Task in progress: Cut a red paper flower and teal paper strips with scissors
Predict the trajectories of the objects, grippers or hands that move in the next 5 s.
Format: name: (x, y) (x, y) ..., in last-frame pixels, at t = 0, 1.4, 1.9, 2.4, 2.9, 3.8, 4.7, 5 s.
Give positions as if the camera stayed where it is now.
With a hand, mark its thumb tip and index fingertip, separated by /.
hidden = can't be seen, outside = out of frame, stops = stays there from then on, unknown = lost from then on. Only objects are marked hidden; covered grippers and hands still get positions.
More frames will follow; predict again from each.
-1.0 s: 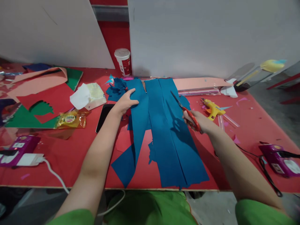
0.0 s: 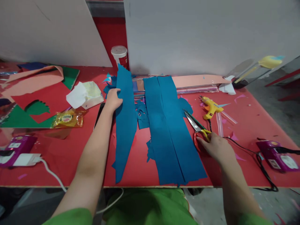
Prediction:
creased teal paper sheet: (169, 129) (169, 128) (160, 119) (158, 112) (162, 98) (163, 80) stops
teal scalloped cutout: hidden hidden hidden hidden (186, 153) (186, 153) (187, 156) (178, 150)
left hand: (122, 101)/(123, 90) (154, 111)/(154, 104) (148, 110)/(154, 105) (147, 107)/(153, 99) (145, 101)/(147, 90) (132, 101)/(133, 97) (153, 148)/(157, 141) (154, 143)/(158, 142)
right hand: (198, 136)/(204, 138) (185, 128)/(180, 123) (159, 135)/(153, 123) (155, 140)/(155, 132) (170, 123)/(172, 110) (172, 101)/(173, 96) (189, 147)/(184, 147) (184, 142)/(175, 146)

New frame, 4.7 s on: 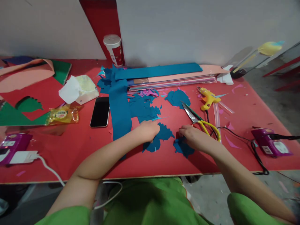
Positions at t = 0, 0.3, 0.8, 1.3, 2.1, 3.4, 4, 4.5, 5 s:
teal scalloped cutout: (184, 146) (175, 140) (167, 130) (167, 126) (160, 126) (165, 127) (174, 149) (172, 144) (172, 144)
teal scalloped cutout: (152, 144) (152, 144) (151, 142) (149, 136) hidden (168, 146) hidden hidden hidden
teal paper offcut: (146, 111) (146, 111) (146, 111) (146, 111) (146, 111) (146, 111) (146, 111) (141, 104) (142, 110)
left hand: (151, 140)/(155, 134) (151, 136)/(156, 134) (151, 135)/(153, 136) (147, 134)/(147, 134) unknown
right hand: (186, 138)/(181, 139) (181, 134)/(173, 138) (166, 128)/(163, 127) (167, 122)/(165, 123) (165, 122)/(166, 123) (167, 122)/(167, 125) (173, 144)/(169, 141) (164, 143)/(160, 128) (141, 124)/(141, 111)

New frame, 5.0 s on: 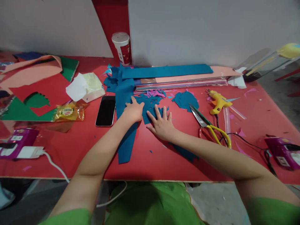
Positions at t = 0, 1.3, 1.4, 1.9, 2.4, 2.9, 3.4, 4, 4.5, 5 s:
teal paper strip: (123, 106) (113, 130) (118, 130) (141, 113) (131, 114) (138, 105) (139, 106) (145, 106) (144, 113) (144, 113)
teal paper offcut: (149, 111) (135, 105) stops
left hand: (141, 117)/(142, 106) (117, 102)/(120, 104) (124, 104)/(125, 106) (153, 125)/(152, 125) (151, 126)/(151, 129) (147, 119)/(146, 120) (150, 117)/(147, 118) (156, 121)/(157, 107) (136, 110)/(132, 109) (130, 105)/(129, 103)
right hand: (147, 126)/(147, 111) (146, 123)/(145, 110) (143, 120)/(142, 107) (138, 95)/(132, 94) (125, 92)/(113, 86) (155, 85)/(153, 79) (183, 104)/(181, 103) (184, 143)/(177, 133) (164, 144)/(160, 135) (126, 145)/(123, 134)

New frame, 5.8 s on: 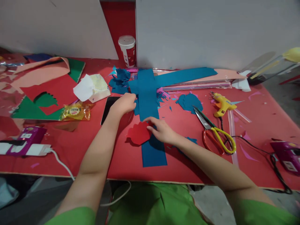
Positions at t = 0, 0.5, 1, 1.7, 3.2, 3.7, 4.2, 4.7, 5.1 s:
red paper flower: (139, 134) (146, 138) (146, 139) (147, 136) (149, 130) (148, 133) (150, 139) stops
teal paper offcut: (137, 108) (137, 108) (136, 107) (128, 99) (130, 96) (132, 105) (137, 111) stops
left hand: (135, 103)/(135, 102) (136, 105)/(133, 99) (136, 104)/(132, 102) (125, 90)/(125, 89) (123, 93)/(130, 89) (128, 98)/(132, 96) (143, 103)/(144, 98) (144, 100)/(145, 99) (145, 101)/(146, 102)
right hand: (148, 126)/(142, 123) (155, 130)/(150, 129) (155, 131)/(149, 130) (156, 130)/(152, 128) (160, 127)/(159, 127) (159, 128)/(157, 127) (158, 131)/(153, 131) (157, 133)/(152, 134) (156, 133)/(152, 134)

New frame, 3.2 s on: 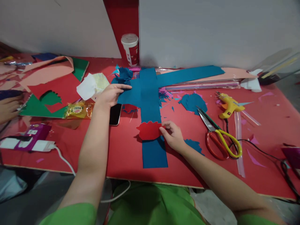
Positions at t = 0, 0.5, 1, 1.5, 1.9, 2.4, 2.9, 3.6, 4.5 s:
teal paper strip: (151, 112) (151, 112) (151, 112) (151, 112) (152, 113) (153, 106) (154, 104) (156, 105) (157, 104)
red paper flower: (150, 131) (148, 133) (150, 139) (149, 141) (149, 141) (154, 135) (153, 136) (156, 142) (158, 137)
teal paper offcut: (130, 96) (133, 105) (136, 106) stops
left hand: (125, 93)/(132, 88) (129, 98)/(134, 95) (144, 103)/(145, 97) (145, 100)/(147, 99) (146, 101)/(148, 101) (148, 100)/(150, 95) (151, 107)/(155, 105) (149, 119)/(160, 116) (158, 119)/(159, 124)
right hand: (161, 127)/(160, 127) (160, 128)/(158, 128) (158, 132)/(154, 131) (157, 133)/(152, 135) (157, 133)/(152, 135) (164, 126)/(159, 126) (161, 126)/(159, 124) (160, 128)/(158, 129) (163, 125)/(160, 126)

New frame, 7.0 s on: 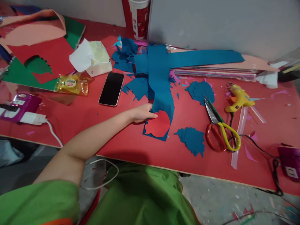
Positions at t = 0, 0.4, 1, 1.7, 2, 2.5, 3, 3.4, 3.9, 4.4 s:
left hand: (161, 119)/(164, 115) (160, 118)/(164, 113) (162, 115)/(164, 110) (162, 113)/(164, 111) (159, 112)/(160, 111) (155, 108)/(154, 108) (155, 108)/(159, 109) (155, 108)/(162, 109) (156, 108)/(161, 109) (160, 117)/(164, 112)

